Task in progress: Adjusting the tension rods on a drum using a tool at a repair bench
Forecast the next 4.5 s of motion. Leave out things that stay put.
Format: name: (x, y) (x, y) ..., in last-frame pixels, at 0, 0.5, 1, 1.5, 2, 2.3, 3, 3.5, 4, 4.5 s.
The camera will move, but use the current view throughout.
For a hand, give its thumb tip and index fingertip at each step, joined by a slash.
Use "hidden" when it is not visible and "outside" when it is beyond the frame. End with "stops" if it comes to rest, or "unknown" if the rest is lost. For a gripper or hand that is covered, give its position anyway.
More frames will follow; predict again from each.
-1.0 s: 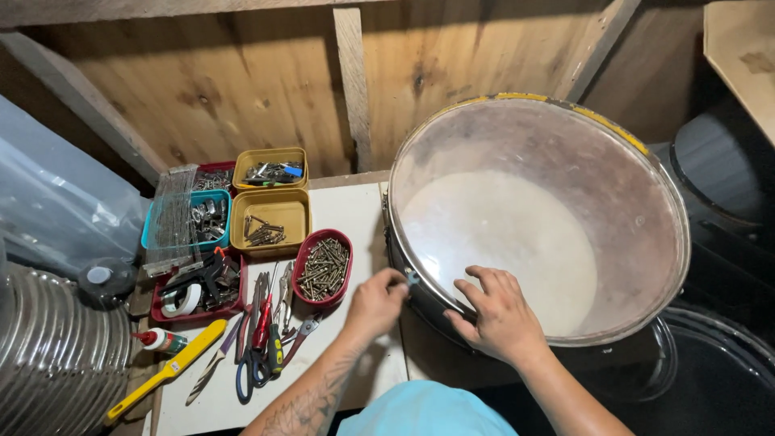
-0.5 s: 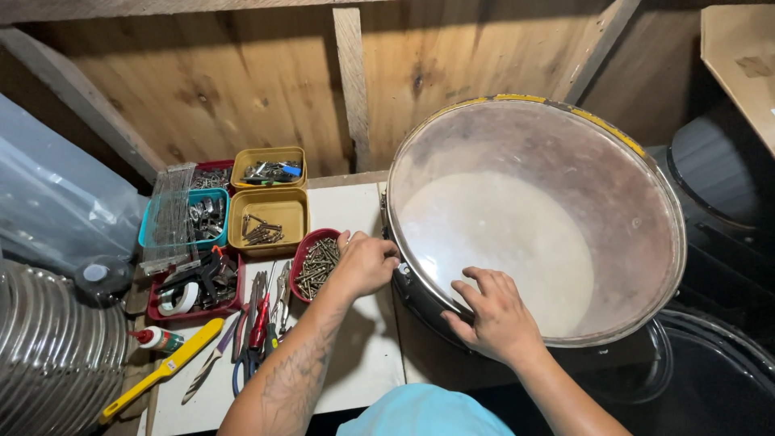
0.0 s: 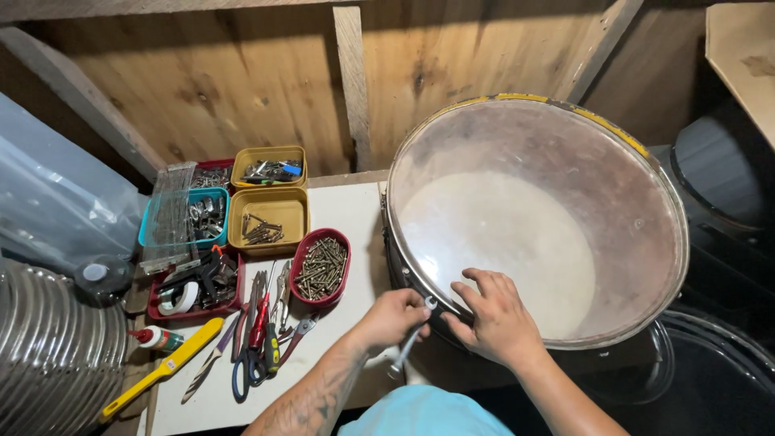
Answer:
small silver wrench: (409, 340) (400, 272) (393, 271) (399, 268) (411, 315) (405, 284) (399, 276) stops
left hand: (427, 304)/(427, 306) (406, 270)/(404, 265) (396, 277)/(391, 265) (375, 277)/(399, 258) (422, 291)/(415, 301) (405, 291)/(406, 287) (408, 273)/(405, 261) stops

